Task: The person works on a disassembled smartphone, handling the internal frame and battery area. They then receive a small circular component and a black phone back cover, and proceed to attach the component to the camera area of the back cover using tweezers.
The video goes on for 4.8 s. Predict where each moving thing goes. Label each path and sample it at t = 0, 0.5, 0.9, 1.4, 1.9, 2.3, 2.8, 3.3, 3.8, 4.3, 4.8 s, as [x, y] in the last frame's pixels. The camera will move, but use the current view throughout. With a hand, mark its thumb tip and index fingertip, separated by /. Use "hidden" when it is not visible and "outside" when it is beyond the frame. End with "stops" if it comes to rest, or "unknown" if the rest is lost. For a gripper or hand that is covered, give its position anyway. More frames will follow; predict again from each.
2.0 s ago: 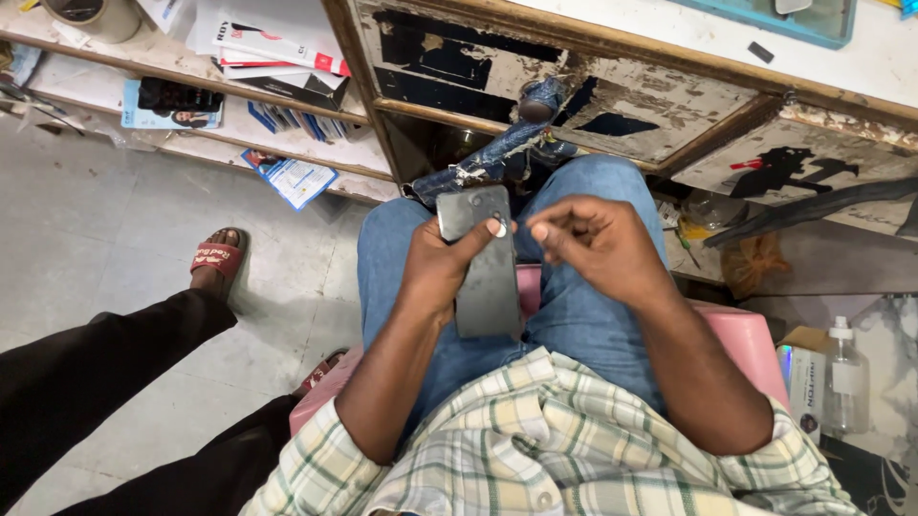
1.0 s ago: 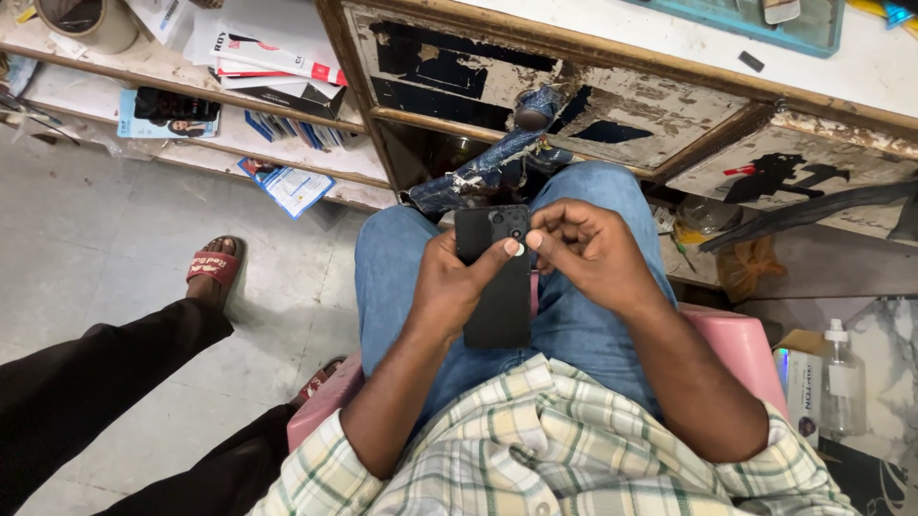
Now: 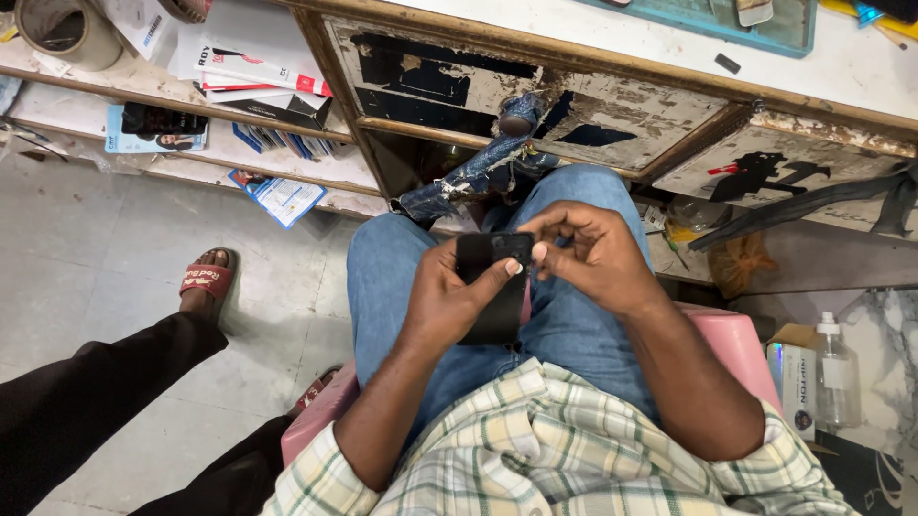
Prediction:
black phone back cover: [495, 291] [500, 295] [495, 295] [494, 290] [492, 294] [489, 292] [489, 293] [481, 287] [482, 274] stops
left hand: [514, 265]/[511, 255] [520, 271]/[516, 265] [516, 268]/[510, 258] [506, 258]/[511, 254] [503, 254]/[508, 250] [498, 250]/[505, 246] [492, 248]/[503, 245] [477, 234]/[494, 240] [474, 229]/[485, 231] [483, 237]/[489, 238] [488, 240]/[493, 238]
right hand: [536, 249]/[526, 234] [532, 250]/[536, 244] [529, 244]/[523, 236] [534, 234]/[532, 230] [532, 230]/[524, 220] [527, 235]/[518, 211] [526, 235]/[514, 209] [516, 246]/[505, 216] [500, 255]/[499, 231] [503, 251]/[498, 229] [498, 247]/[503, 230]

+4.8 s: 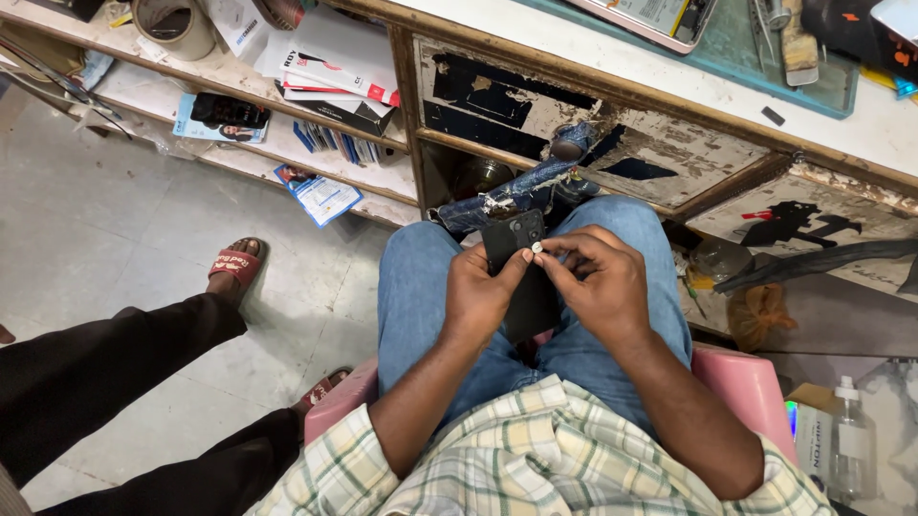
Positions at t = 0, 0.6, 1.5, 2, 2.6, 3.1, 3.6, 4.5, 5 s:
black phone back cover: [522, 278] [523, 278] [524, 278] [524, 278] [527, 287] [528, 296] [515, 279] stops
left hand: [528, 251]/[532, 251] [522, 250]/[531, 251] [527, 253]/[533, 253] [527, 252]/[533, 254] [530, 252]/[532, 243] [531, 254]/[529, 241] [514, 244]/[514, 236] [524, 242]/[526, 234] [524, 240]/[527, 231]
right hand: [539, 258]/[546, 243] [541, 258]/[546, 242] [541, 258]/[546, 243] [544, 258]/[549, 244] [546, 263]/[551, 245] [629, 265]/[611, 200] [615, 263]/[600, 245] [602, 204]/[573, 202] [624, 188]/[564, 201]

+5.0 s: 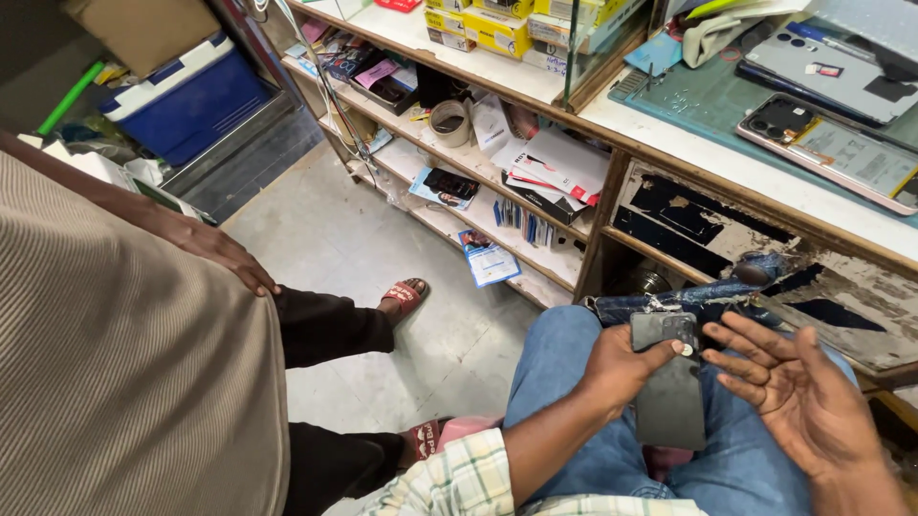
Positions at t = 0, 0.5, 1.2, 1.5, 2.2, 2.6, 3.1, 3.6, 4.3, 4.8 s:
right hand: [804, 323]/[730, 321] outside [772, 327]/[746, 321] [767, 328]/[743, 324] [708, 348]/[703, 331] [708, 344]/[703, 330] [708, 344]/[702, 331] [707, 345]/[701, 332] [707, 347]/[702, 331] [697, 349]/[692, 334]

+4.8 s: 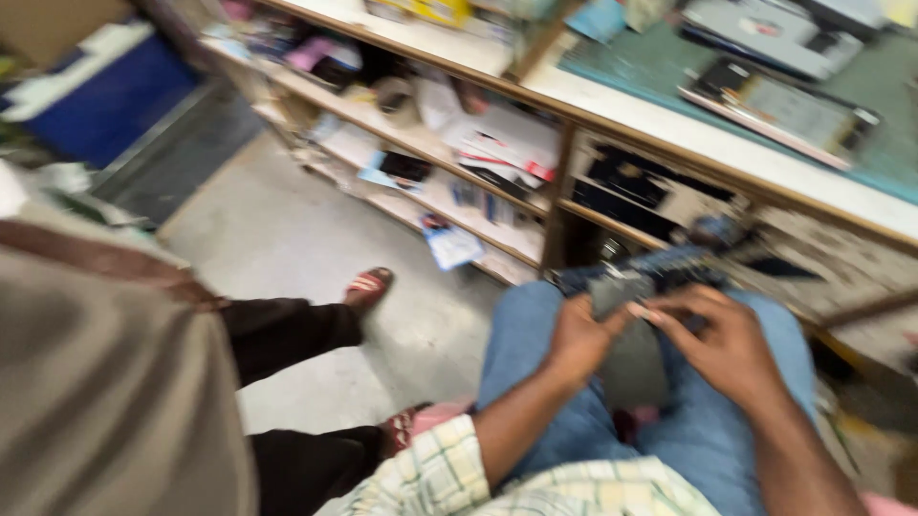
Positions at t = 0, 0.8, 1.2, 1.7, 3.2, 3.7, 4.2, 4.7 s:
black phone back cover: [628, 344] [639, 313] [673, 325] [688, 319] [673, 325] stops
left hand: [639, 304]/[636, 302] [575, 290]/[612, 299] [618, 292]/[630, 281] [632, 301]/[635, 282] [625, 297]/[617, 265] [609, 285]/[613, 264] [605, 280]/[609, 273] [608, 284]/[615, 266]
right hand: [654, 316]/[649, 301] [621, 343]/[652, 283] [681, 321]/[651, 295] [732, 302]/[660, 293] [715, 306]/[644, 300] [715, 305]/[647, 299] [709, 306]/[640, 300] [718, 306]/[647, 298]

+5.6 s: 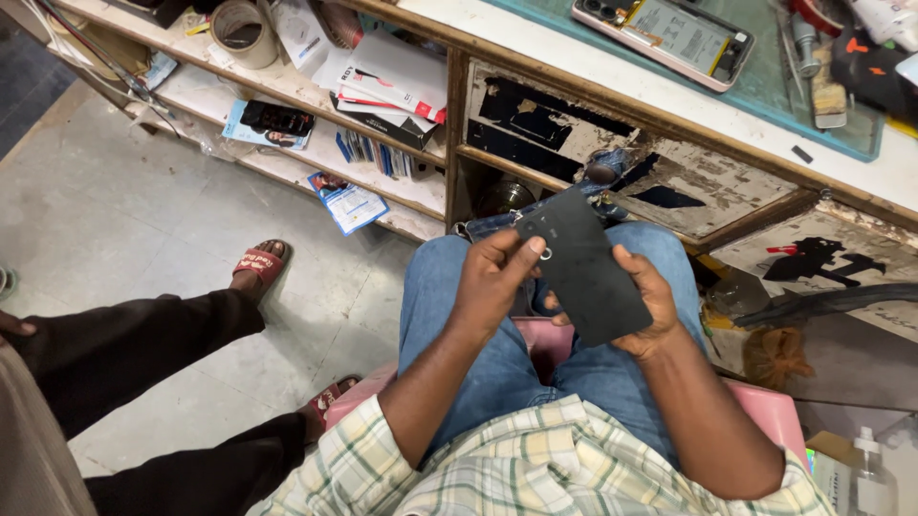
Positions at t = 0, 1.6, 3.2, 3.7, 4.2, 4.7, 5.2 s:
black phone back cover: [582, 268] [598, 309] [592, 301] [591, 307] stops
red tape roll: [819, 14] [819, 14] [819, 14] outside outside outside outside
left hand: [542, 242]/[549, 242] [570, 269]/[577, 258] [566, 261]/[573, 253] [567, 268]/[573, 256] stops
right hand: [622, 245]/[561, 245] [728, 24]/outside unknown

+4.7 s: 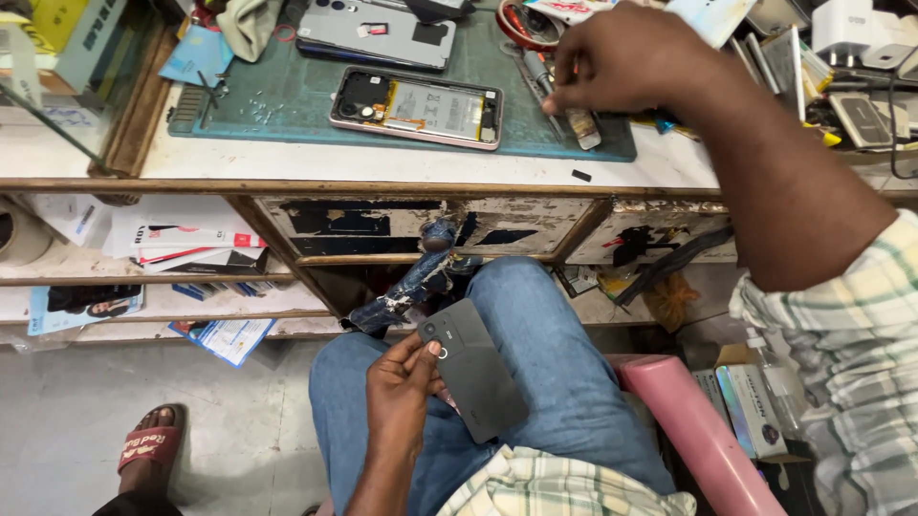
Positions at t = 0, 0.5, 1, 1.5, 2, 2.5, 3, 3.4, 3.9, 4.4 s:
black phone back cover: [473, 370] [472, 370] [474, 372] [487, 378] [500, 393] stops
metal tweezers: [541, 99] [532, 100] [545, 77] [658, 234] [537, 340] [537, 350] stops
left hand: [435, 344]/[438, 329] [434, 345]/[437, 330] [436, 347]/[439, 332] [451, 352]/[453, 337] [474, 365]/[474, 348] stops
right hand: [558, 106]/[576, 78] [557, 104]/[564, 84] [577, 105]/[565, 65] [623, 243]/[630, 237] [498, 345]/[498, 332] [495, 355]/[499, 340] stops

